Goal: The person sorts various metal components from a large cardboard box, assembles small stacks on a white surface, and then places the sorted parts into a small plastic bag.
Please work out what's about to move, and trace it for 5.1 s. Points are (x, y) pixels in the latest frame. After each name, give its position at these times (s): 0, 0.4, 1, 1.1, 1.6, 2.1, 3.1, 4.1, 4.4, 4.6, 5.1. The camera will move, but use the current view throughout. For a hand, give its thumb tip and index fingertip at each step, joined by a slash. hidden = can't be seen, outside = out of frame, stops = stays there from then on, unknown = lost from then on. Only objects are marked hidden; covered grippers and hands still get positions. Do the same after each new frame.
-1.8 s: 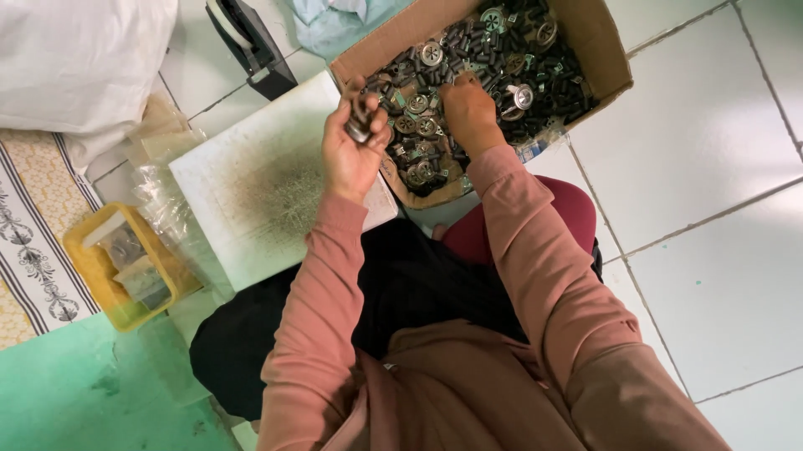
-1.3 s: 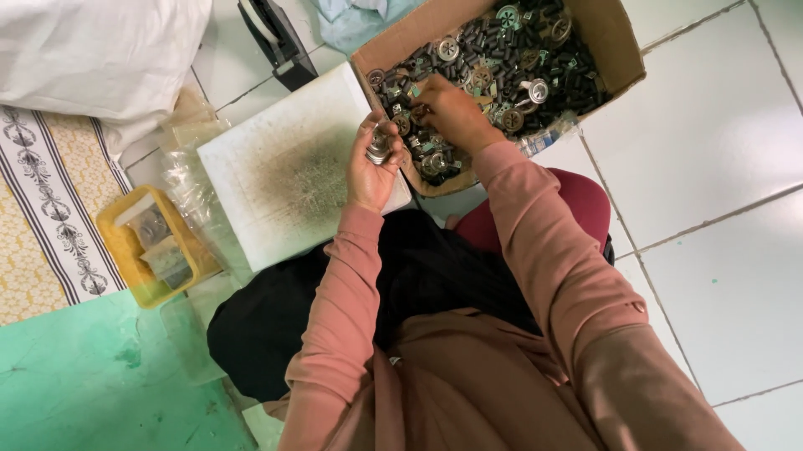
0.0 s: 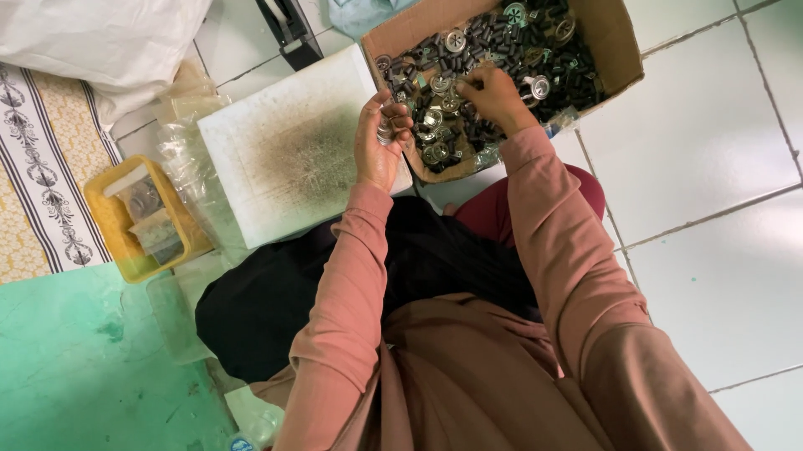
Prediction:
stack of round metal discs: (388, 127) (392, 125) (375, 136) (359, 139) (317, 175) (287, 216) (313, 206) (382, 138) (352, 152) (329, 168) (287, 182)
left hand: (376, 109)/(388, 94) (374, 110)/(393, 92) (364, 129)/(369, 110) (350, 133)/(353, 114) (305, 168)/(306, 151) (269, 211)/(277, 192) (278, 196)/(298, 182) (360, 124)/(377, 134) (342, 114)/(350, 113) (314, 143)/(332, 135) (283, 186)/(286, 164)
right hand: (456, 83)/(460, 90) (394, 107)/(393, 109) (370, 125)/(369, 114) (390, 146)/(395, 144) (545, 199)/(573, 197) (584, 123)/(596, 118) (293, 251)/(284, 229) unknown

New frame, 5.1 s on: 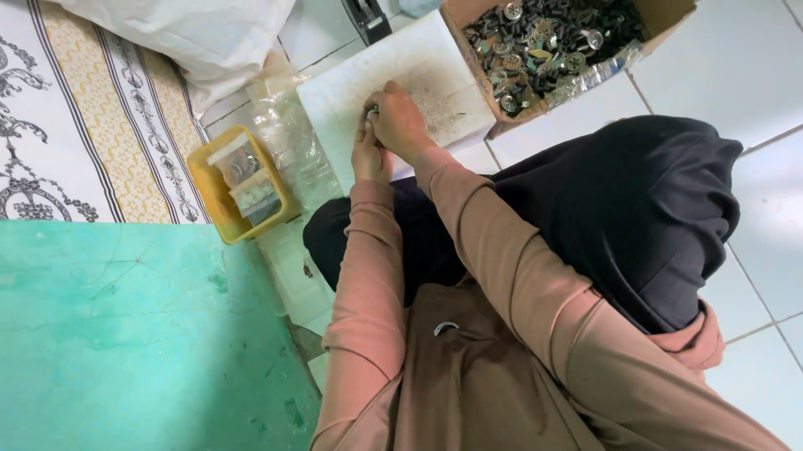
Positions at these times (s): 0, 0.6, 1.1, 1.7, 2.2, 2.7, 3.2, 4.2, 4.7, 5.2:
stack of round metal discs: (373, 114) (380, 107) (379, 99) (384, 99) (384, 102) (383, 116) (383, 124) (385, 125) (386, 128) (388, 133)
greenish slotted metal disc: hidden hidden hidden hidden hidden hidden (386, 102) (386, 85) stops
left hand: (368, 120)/(366, 106) (378, 112)/(369, 94) (374, 104)/(369, 87) (378, 102)/(372, 91) (382, 103)/(372, 93) (377, 113)/(375, 104) (388, 114)/(385, 111) (389, 125)/(373, 109) (401, 123)/(387, 111) (401, 133)/(388, 113)
right hand: (373, 112)/(367, 112) (376, 105)/(374, 87) (377, 104)/(372, 83) (379, 109)/(378, 89) (390, 95)/(386, 86) (387, 74)/(379, 67) (386, 108)/(390, 87) (396, 96)/(395, 87) (391, 120)/(401, 112) (394, 124)/(400, 114)

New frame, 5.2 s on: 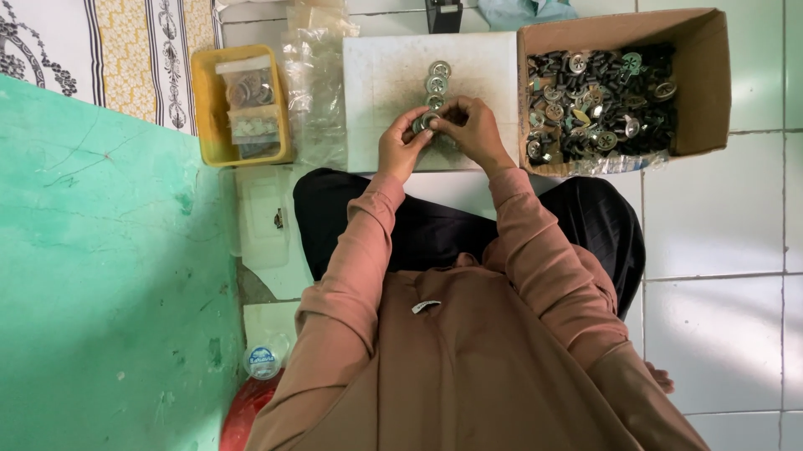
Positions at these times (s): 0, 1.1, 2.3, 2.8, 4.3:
greenish slotted metal disc: (429, 121) (442, 106) stops
left hand: (429, 131)/(426, 107) (419, 122)/(412, 105) (415, 116)/(411, 102) (425, 120)/(421, 107) (412, 115)/(409, 98)
right hand: (428, 122)/(437, 115) (434, 107)/(438, 94) (446, 98)/(449, 97) (433, 109)/(443, 107) (440, 121)/(444, 115)

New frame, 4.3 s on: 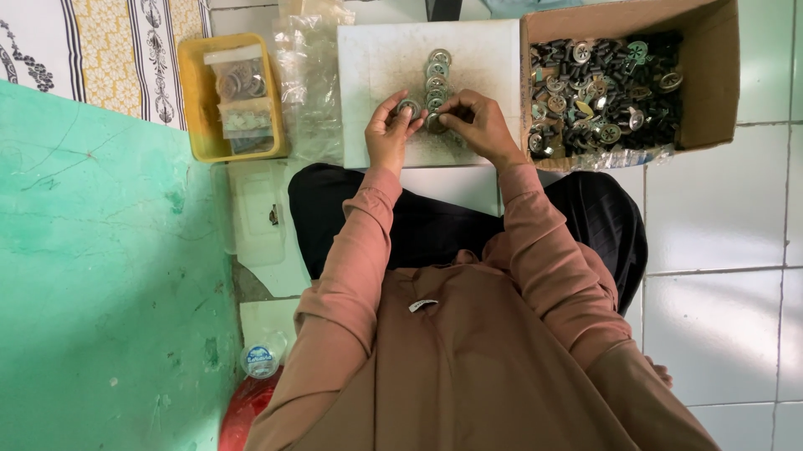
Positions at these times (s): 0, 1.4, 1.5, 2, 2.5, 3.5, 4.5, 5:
stack of round metal discs: (408, 110) (408, 110) (407, 110) (405, 111) (405, 111) (431, 70) hidden hidden
copper-toned slotted metal disc: hidden hidden hidden hidden hidden hidden (445, 94) (429, 95)
left hand: (407, 110)/(404, 91) (412, 110)/(410, 94) (411, 110)/(408, 95) (406, 109)/(406, 95) (405, 111)/(402, 92) (426, 69)/(425, 53) (439, 126)/(443, 99) (552, 132)/(576, 113)
right hand: (437, 116)/(440, 110) (425, 136)/(428, 111) (424, 137)/(426, 113) (436, 129)/(434, 110) (456, 57)/(457, 47) (454, 68)/(460, 61) (451, 90)/(456, 83) (610, 106)/(636, 89)

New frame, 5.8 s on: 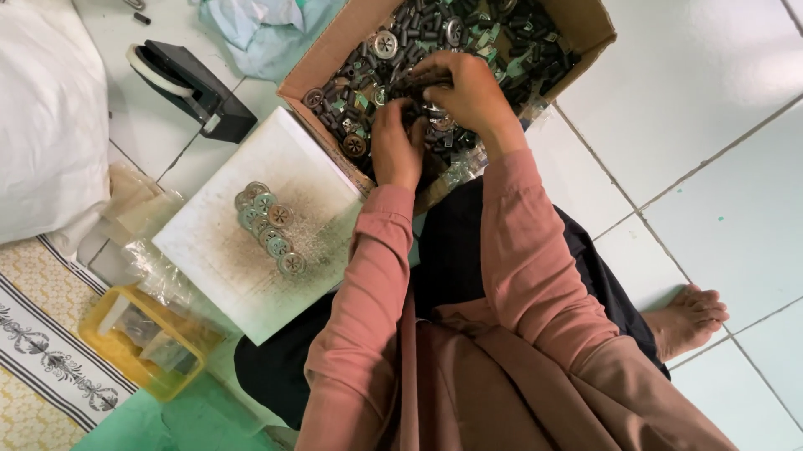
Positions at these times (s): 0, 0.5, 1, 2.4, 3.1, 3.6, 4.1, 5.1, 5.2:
silver slotted metal disc: hidden hidden hidden hidden hidden (422, 90) (292, 222) (290, 243) (291, 241)
silver slotted metal disc: hidden hidden hidden (372, 114) (388, 140) (402, 164) (258, 313) (270, 296) (267, 293)
left hand: (419, 117)/(409, 104) (433, 140)/(423, 108) (427, 140)/(419, 109) (365, 114)/(367, 96) (400, 119)/(394, 121) (404, 166)/(397, 157) (254, 320)/(254, 309) (270, 291)/(246, 276) (271, 288)/(249, 275)
right hand: (426, 92)/(413, 74) (461, 111)/(455, 108) (452, 106)/(452, 107) (426, 84)/(413, 78) (421, 103)/(426, 86) (413, 86)/(417, 80) (282, 246)/(271, 235) (270, 276)/(272, 263) (275, 270)/(274, 258)

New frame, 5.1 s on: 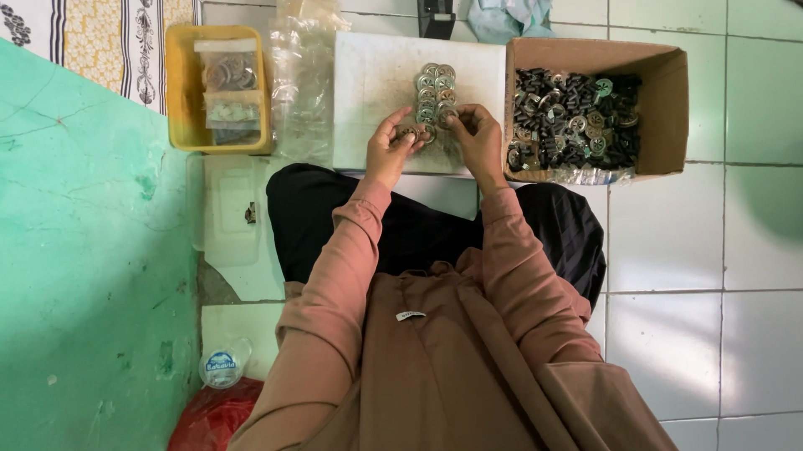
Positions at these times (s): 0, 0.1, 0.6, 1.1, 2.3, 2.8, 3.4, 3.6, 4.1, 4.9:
brownish slotted metal disc: (408, 133) (407, 129) (414, 130) (432, 133) (449, 126) stops
silver slotted metal disc: (405, 137) (405, 133) hidden hidden (414, 130) (425, 135) (436, 140) (440, 140) (440, 140) (422, 147)
left hand: (412, 133)/(410, 108) (413, 132)/(411, 110) (423, 134)/(419, 122) (425, 131)/(425, 124) (418, 127)/(416, 116) (425, 132)/(425, 121) (424, 135)/(426, 121) (423, 136)/(425, 122) (425, 136)/(430, 125) (516, 145)/(513, 153)
right hand: (444, 117)/(449, 113) (441, 120)/(448, 113) (437, 118)/(444, 115) (430, 128)/(438, 125) (446, 127)/(447, 116) (436, 131)/(445, 125) (445, 138)/(449, 131) (448, 133)/(451, 128) (448, 137)/(455, 127) (550, 154)/(534, 134)

